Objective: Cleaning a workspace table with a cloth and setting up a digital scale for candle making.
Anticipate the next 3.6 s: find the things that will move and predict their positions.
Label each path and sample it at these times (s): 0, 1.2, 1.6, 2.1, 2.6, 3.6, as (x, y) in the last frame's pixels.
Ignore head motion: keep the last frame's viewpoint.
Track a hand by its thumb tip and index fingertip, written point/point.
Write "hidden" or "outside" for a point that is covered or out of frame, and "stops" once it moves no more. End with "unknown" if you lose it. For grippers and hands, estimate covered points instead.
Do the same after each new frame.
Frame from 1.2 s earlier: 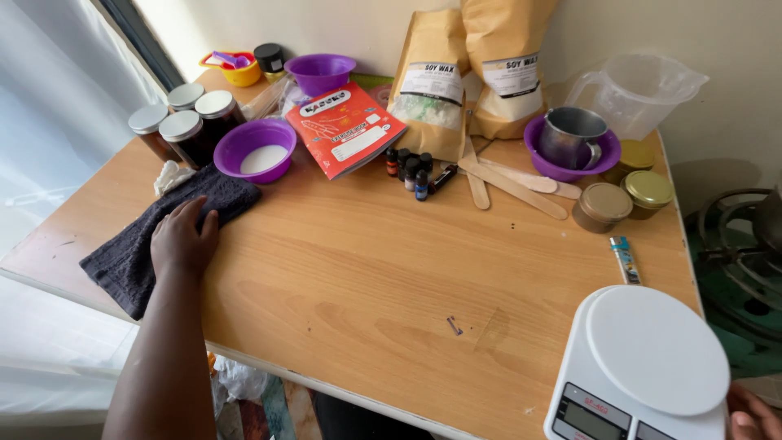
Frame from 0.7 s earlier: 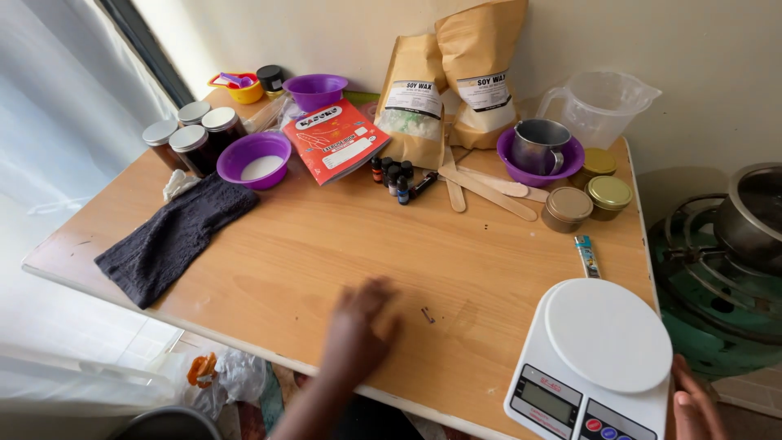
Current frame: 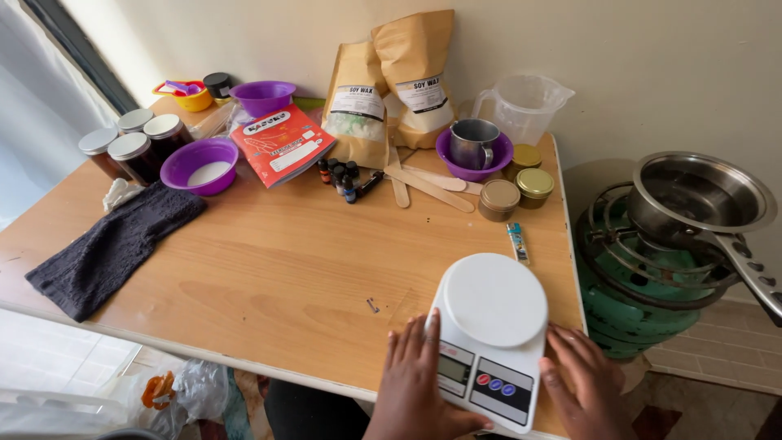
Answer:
white digital kitchen scale: (485, 336) (421, 265) (415, 265) stops
left hand: (492, 424)/(431, 311) (425, 335)/(368, 272) (400, 309)/(354, 273) (365, 299)/(367, 295) (471, 306)/(486, 298) (201, 189)/(205, 193)
right hand: (544, 361)/(546, 327) (466, 309)/(474, 272) (485, 292)/(483, 265) (495, 297)/(497, 260) (486, 318)/(498, 264) (475, 297)/(486, 257)

